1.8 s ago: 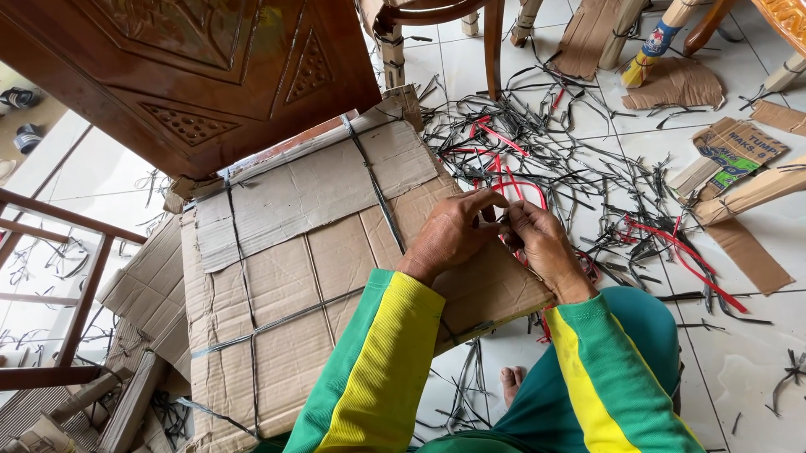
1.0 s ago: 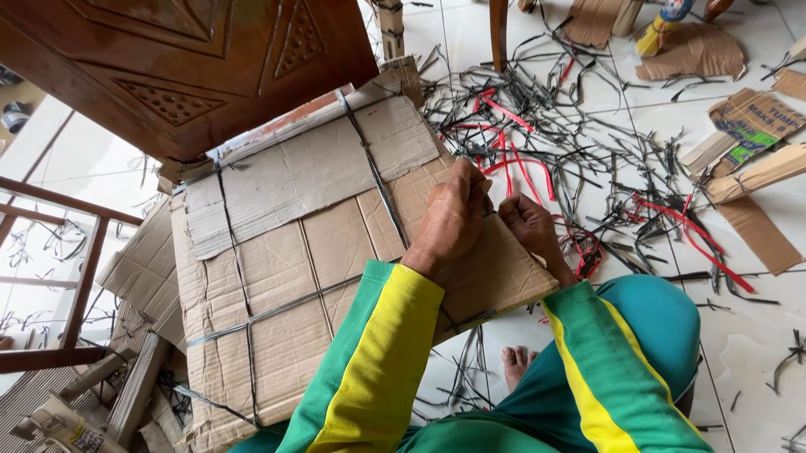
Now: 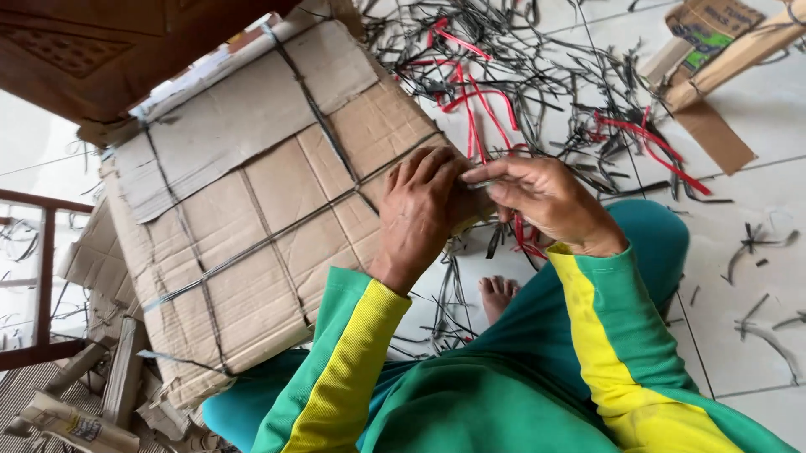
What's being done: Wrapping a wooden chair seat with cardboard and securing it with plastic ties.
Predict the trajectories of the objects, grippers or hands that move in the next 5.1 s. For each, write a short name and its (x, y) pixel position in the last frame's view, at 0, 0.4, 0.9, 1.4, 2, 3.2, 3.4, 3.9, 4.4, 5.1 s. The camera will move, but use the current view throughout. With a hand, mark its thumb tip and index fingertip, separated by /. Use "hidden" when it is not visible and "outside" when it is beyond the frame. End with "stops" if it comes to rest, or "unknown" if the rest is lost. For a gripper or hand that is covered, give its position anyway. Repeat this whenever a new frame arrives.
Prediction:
long black plastic tie: (471, 189) (420, 205) (441, 194) (432, 194) (438, 196) (378, 290) (354, 293) (320, 340) (269, 335) (297, 290)
red utility knife: hidden (648, 260) (619, 291) (627, 233) (480, 166) hidden hidden hidden hidden hidden
left hand: (478, 192)/(466, 162) (439, 186)/(445, 160) (430, 172)/(445, 148) (407, 151)/(412, 139) (419, 149)/(422, 140) (371, 299)/(364, 317) (329, 299)/(322, 319) (254, 363)/(239, 376) (151, 371)/(145, 389) (325, 318)/(336, 285)
right hand: (491, 189)/(472, 180) (548, 233)/(544, 202) (610, 307)/(639, 301) (624, 247)/(631, 247) (494, 181)/(497, 161) (657, 234)/(650, 245) (661, 195)/(665, 173) (378, 318)/(382, 319) (362, 310)/(367, 307) (334, 294)/(341, 318)

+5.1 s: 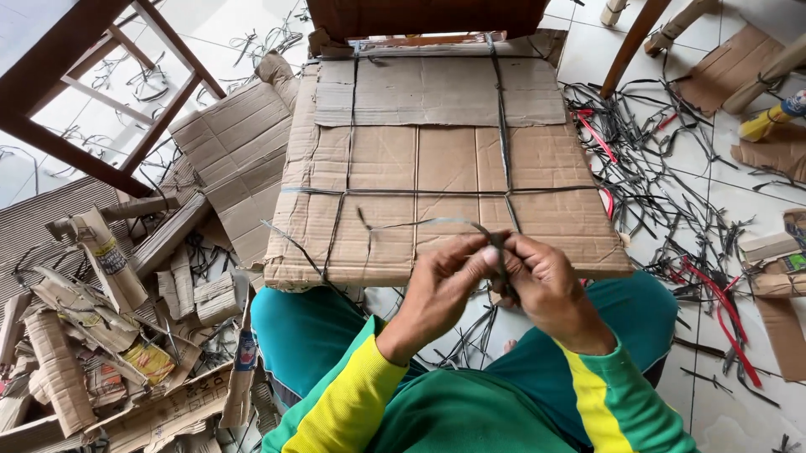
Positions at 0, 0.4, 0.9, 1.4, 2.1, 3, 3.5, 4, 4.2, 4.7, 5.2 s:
long black plastic tie: (472, 226) (449, 236) (405, 194) (443, 212) (441, 220) (461, 232) (421, 259) (607, 269) (518, 305) (477, 259) (468, 201)
left hand: (503, 255)/(509, 239) (343, 181)/(363, 185) (169, 184)/(175, 178) (154, 219)/(168, 214) (237, 306)/(240, 315) (335, 312)/(337, 321) (135, 328)/(146, 330) (187, 318)/(170, 321) (366, 329)/(342, 288) (353, 297)/(358, 309) (226, 246)/(236, 253)
right hand: (495, 247)/(485, 269) (529, 273)/(512, 268) (645, 201)/(646, 200) (707, 206)/(700, 209) (629, 271)/(633, 274) (539, 295)/(536, 302) (647, 305)/(639, 294) (726, 276)/(715, 267) (548, 329)/(538, 314) (607, 234)/(603, 236) (715, 180)/(702, 177)

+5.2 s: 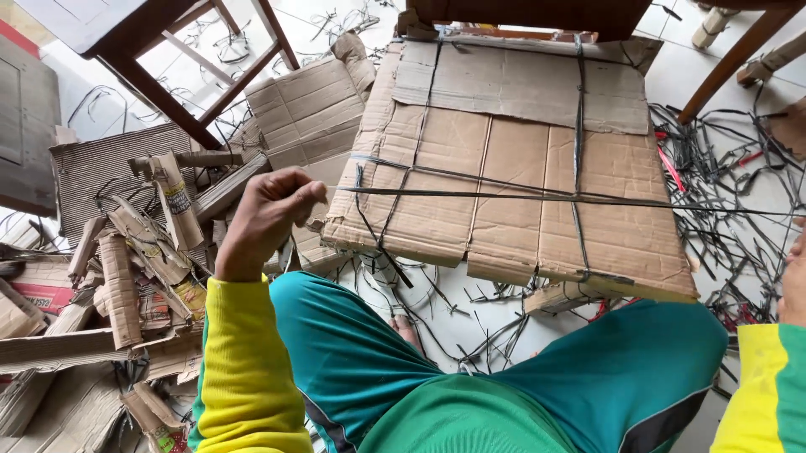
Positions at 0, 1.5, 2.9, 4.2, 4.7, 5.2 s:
long black plastic tie: (542, 198) (494, 190) (527, 178) (527, 182) (522, 171) (531, 164)
left hand: (320, 190)/(325, 199) (316, 228)/(321, 234) (363, 244)/(366, 228) (425, 268)/(427, 277) (480, 270)/(485, 271) (484, 273)/(490, 271)
right hand: outside/(797, 221) (687, 254)/(688, 243) (671, 331)/(667, 325) (433, 283)/(433, 283) (473, 281)/(468, 274) (749, 263)/(762, 239)

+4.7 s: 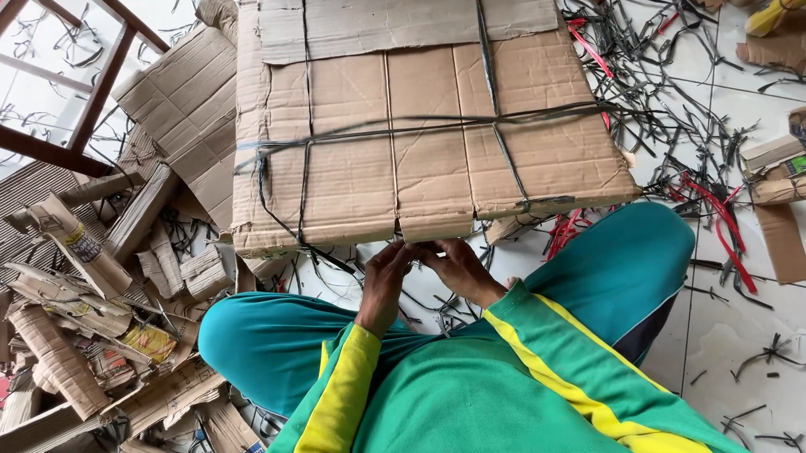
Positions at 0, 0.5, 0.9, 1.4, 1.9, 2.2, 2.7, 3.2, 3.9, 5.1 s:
long black plastic tie: (428, 120) (436, 109) (437, 125) (431, 130) (425, 111) (420, 89) (419, 115) (425, 107) (364, 123) (360, 114)
left hand: (413, 240)/(422, 237) (421, 239)/(430, 234) (461, 232)/(472, 237) (481, 223)/(495, 228) (469, 257)/(471, 263) (460, 264)/(457, 274) (439, 270)/(438, 277) (417, 293)/(422, 290) (401, 251)/(403, 251) (383, 245)/(388, 248)
right hand: (412, 251)/(408, 244) (664, 159)/(672, 130) (620, 110)/(623, 126) (605, 127)/(599, 137) (677, 172)/(680, 163) (490, 284)/(483, 267) (446, 274)/(444, 276) (431, 289)/(430, 287) (472, 266)/(457, 253) (467, 253)/(455, 251)

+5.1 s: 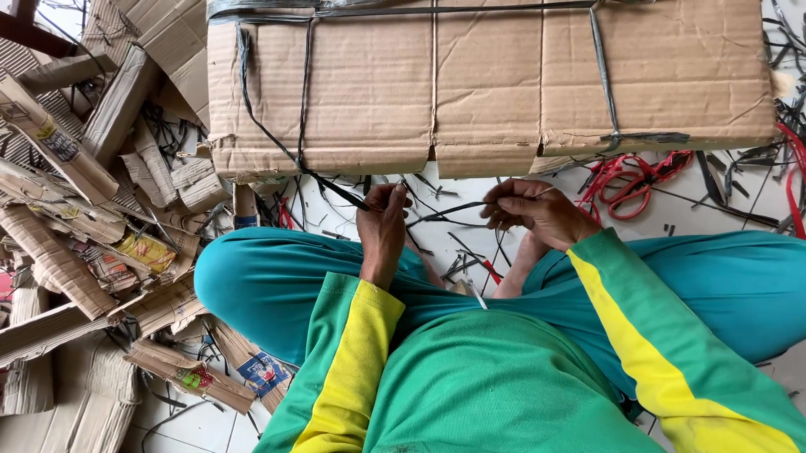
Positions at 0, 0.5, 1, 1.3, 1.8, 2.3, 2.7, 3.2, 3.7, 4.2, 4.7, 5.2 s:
long black plastic tie: (378, 5) (406, 1) outside (462, 5) (457, 12) outside (478, 5) (470, 3) (473, 1) outside outside outside
short black plastic tie: (460, 208) (473, 242) hidden hidden hidden (430, 240) (435, 234) (412, 222) (418, 192) (433, 193) (441, 197) (420, 204)
left hand: (401, 187)/(407, 189) (433, 229)/(436, 233) (413, 230)/(408, 231) (406, 226)/(403, 233) (394, 219)/(400, 230) (394, 211)/(398, 207) (394, 203)/(399, 200) (393, 204)/(399, 204) (396, 214)/(391, 190) (428, 214)/(435, 203) (409, 203)/(419, 194) (417, 200)/(428, 198)
right hand: (502, 202)/(488, 198) (499, 248)/(498, 254) (467, 196)/(471, 192) (417, 190)/(406, 181) (449, 230)/(456, 231) (443, 233)/(461, 237) (455, 206)/(451, 202) (425, 204)/(422, 216) (442, 192)/(443, 212) (443, 200)/(441, 217) (467, 198)/(459, 216) (428, 226)/(427, 234)

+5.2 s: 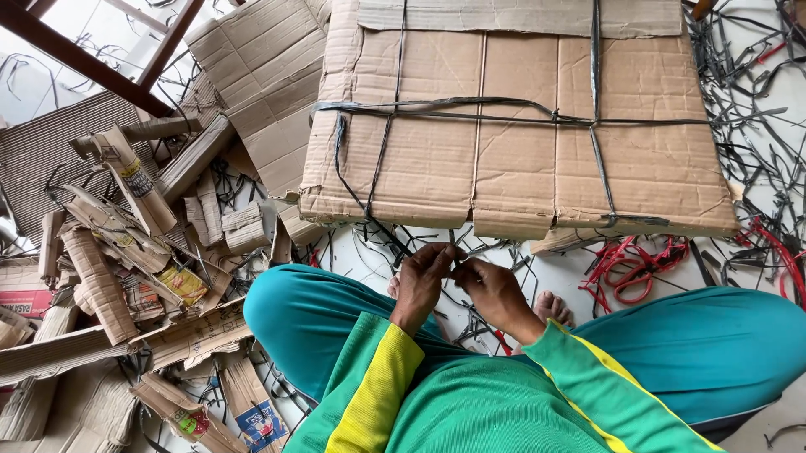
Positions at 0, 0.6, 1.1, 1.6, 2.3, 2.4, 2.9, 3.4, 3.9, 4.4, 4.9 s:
long black plastic tie: (504, 101) (505, 109) (534, 116) (530, 88) (525, 79) (522, 78) (527, 81) (526, 79) (529, 82) (524, 87) (525, 88)
short black plastic tie: (453, 252) (444, 254) (455, 253) (458, 265) (476, 260) (480, 259) (464, 258) (482, 272) (483, 272) (475, 268) (469, 257)
left hand: (452, 248)/(460, 248) (443, 252)/(449, 251) (454, 271)/(458, 276) (458, 270)/(465, 270) (473, 289)/(472, 295) (470, 293)/(472, 298) (465, 263)/(475, 270) (479, 276)/(481, 298) (474, 271)/(474, 287) (467, 260)/(471, 271) (469, 267)/(468, 261)
right hand: (459, 271)/(456, 278) (524, 107)/(541, 111) (744, 127)/(757, 132) (805, 170)/(801, 160) (474, 269)/(474, 284) (479, 269)/(478, 284) (489, 265)/(479, 266) (484, 278)/(476, 248) (495, 265)/(490, 267) (490, 264)/(482, 281) (485, 268)/(470, 252)

